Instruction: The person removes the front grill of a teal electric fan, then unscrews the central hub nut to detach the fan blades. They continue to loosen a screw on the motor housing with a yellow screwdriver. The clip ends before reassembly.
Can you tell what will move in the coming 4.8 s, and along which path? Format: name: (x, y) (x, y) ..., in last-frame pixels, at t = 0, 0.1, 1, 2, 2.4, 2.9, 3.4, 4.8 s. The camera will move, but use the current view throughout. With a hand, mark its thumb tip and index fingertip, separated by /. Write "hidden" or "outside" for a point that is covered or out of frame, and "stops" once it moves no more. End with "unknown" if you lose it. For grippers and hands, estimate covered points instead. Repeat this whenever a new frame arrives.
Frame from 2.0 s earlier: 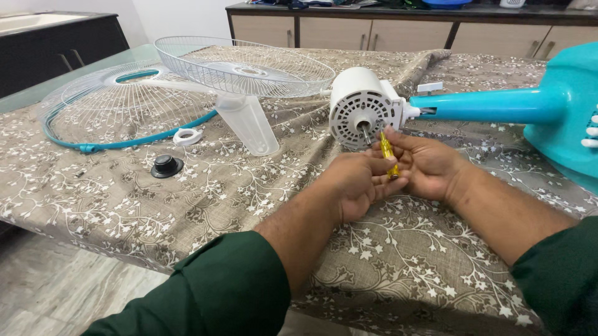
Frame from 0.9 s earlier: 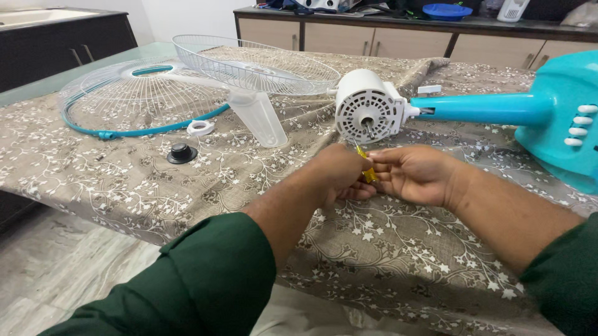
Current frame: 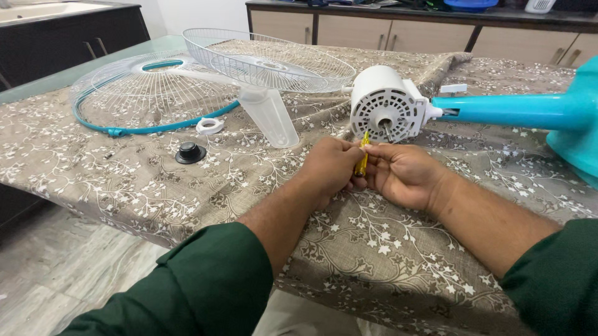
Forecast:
yellow screwdriver: (363, 152) (362, 152) (373, 150) (363, 150) (371, 152) stops
left hand: (363, 148)/(370, 166) (363, 147)/(368, 165) (380, 142)/(383, 155) (363, 130)/(364, 147) (369, 135)/(370, 150) (371, 136)/(368, 151) (377, 134)/(372, 150) (370, 138)/(377, 140)
right hand: (366, 145)/(349, 149) (368, 146)/(350, 148) (386, 127)/(389, 144) (381, 140)/(371, 168) (376, 157)/(366, 173) (375, 158)/(369, 173) (378, 156)/(371, 173) (389, 153)/(370, 157)

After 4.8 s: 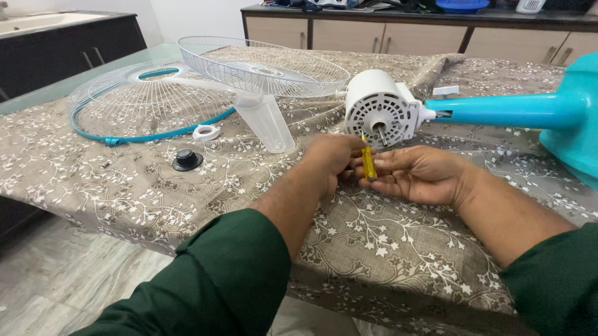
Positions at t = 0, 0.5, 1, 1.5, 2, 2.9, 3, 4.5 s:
yellow screwdriver: (367, 157) (368, 156) (368, 156) (362, 160) (367, 157) (369, 159) (370, 157) (437, 123)
left hand: (362, 143)/(369, 145) (364, 137)/(364, 149) (366, 137)/(365, 148) (365, 138)/(366, 147) (367, 135)/(364, 147) (366, 141)/(364, 142) (369, 139)/(365, 142) (366, 124)/(364, 133)
right hand: (382, 158)/(363, 162) (377, 153)/(361, 162) (372, 148)/(358, 157) (369, 151)/(359, 160) (368, 153)/(361, 157) (379, 156)/(361, 159) (378, 154)/(362, 160) (420, 138)/(433, 146)

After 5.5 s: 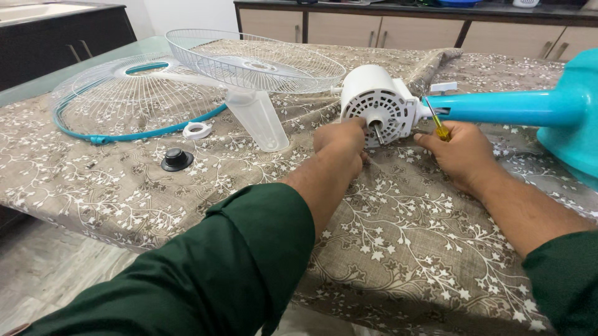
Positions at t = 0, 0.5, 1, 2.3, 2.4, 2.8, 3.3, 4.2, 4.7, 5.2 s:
yellow screwdriver: (436, 121) (437, 121) (436, 122) (431, 124) (428, 124) (425, 126) (424, 127) (418, 123) (413, 148) (393, 158)
left hand: (362, 120)/(360, 131) (364, 119)/(358, 135) (358, 124)/(358, 134) (362, 131)/(365, 144) (364, 128)/(367, 142) (275, 126)/(270, 130) (229, 151)/(223, 153) (230, 132)/(202, 118) (359, 146)/(355, 144) (364, 164)/(360, 155)
right hand: (418, 138)/(421, 144) (418, 139)/(421, 143) (417, 139)/(426, 150) (414, 141)/(426, 151) (411, 142)/(424, 151) (408, 144)/(423, 156) (407, 146)/(419, 155) (418, 130)/(417, 143) (408, 129)/(395, 138) (398, 144)/(384, 149)

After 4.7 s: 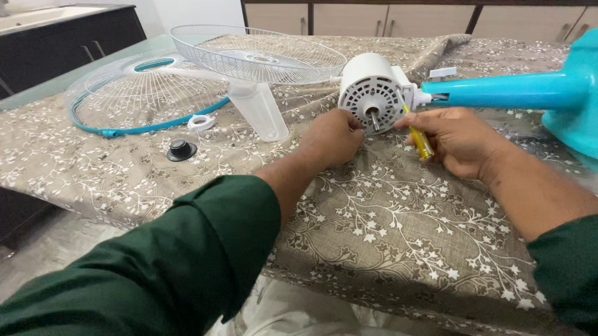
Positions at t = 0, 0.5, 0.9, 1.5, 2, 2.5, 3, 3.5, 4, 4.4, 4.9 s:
yellow screwdriver: (416, 135) (390, 141) (386, 147) (391, 144) (390, 140) (393, 121) (410, 108) (405, 113) (409, 105) (407, 103) (383, 133)
left hand: (362, 135)/(357, 133) (367, 152)/(363, 144) (366, 147)/(362, 143) (394, 171)/(365, 144) (407, 181)/(379, 145) (391, 134)/(364, 133) (391, 133)/(370, 133) (391, 132)/(369, 135) stops
right hand: (411, 116)/(398, 125) (401, 131)/(387, 137) (399, 134)/(384, 140) (395, 127)/(393, 138) (399, 127)/(387, 135) (404, 132)/(405, 132) (419, 118)/(428, 103) (419, 117)/(424, 103) (419, 111)/(422, 104) (422, 106)/(422, 106) (403, 137)/(405, 144)

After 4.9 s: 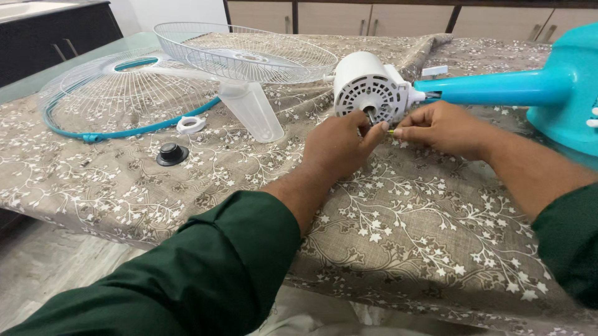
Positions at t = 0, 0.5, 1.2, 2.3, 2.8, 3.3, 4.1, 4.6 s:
yellow screwdriver: (392, 133) (385, 152) (384, 157) (384, 157) hidden hidden (373, 163) (391, 157)
small metal screw: hidden hidden hidden (371, 136) hidden hidden hidden (233, 148)
left hand: (386, 128)/(364, 131) (373, 149)/(365, 139) (363, 139)/(357, 136) (371, 138)/(363, 141) (259, 119)/(255, 122) (217, 140)/(220, 140) (222, 131)/(207, 122) (312, 101)/(302, 94)
right hand: (398, 135)/(400, 143) (389, 155)/(390, 145) (384, 110)/(381, 117) (372, 146)/(373, 139) (365, 158)/(374, 150) (365, 158)/(372, 153) (383, 158)/(378, 152) (384, 147)/(382, 143)

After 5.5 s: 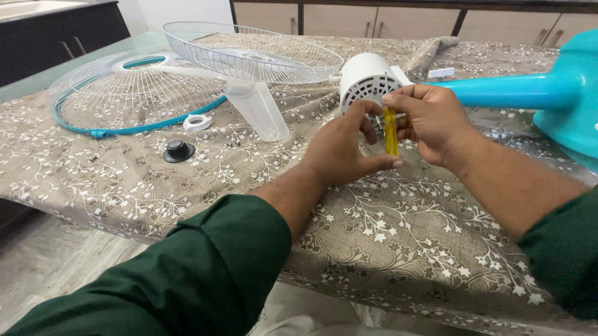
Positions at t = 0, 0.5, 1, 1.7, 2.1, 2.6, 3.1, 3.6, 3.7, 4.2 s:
yellow screwdriver: (390, 123) (385, 129) (384, 131) (387, 126) (387, 125) (389, 125) (394, 124) (401, 118) stops
left hand: (399, 171)/(378, 114) (397, 157)/(383, 127) (401, 156)/(381, 130) (401, 154)/(369, 132) (375, 123)/(363, 133) (375, 113)/(381, 135) (379, 117)/(376, 144) stops
right hand: (390, 99)/(390, 102) (392, 114)/(392, 114) (389, 116)/(388, 118) (396, 124)/(388, 137) (396, 122)/(386, 137) (401, 122)/(387, 130) (402, 121)/(393, 130) (399, 121)/(405, 125) (394, 121)/(403, 123) (389, 118)/(397, 123)

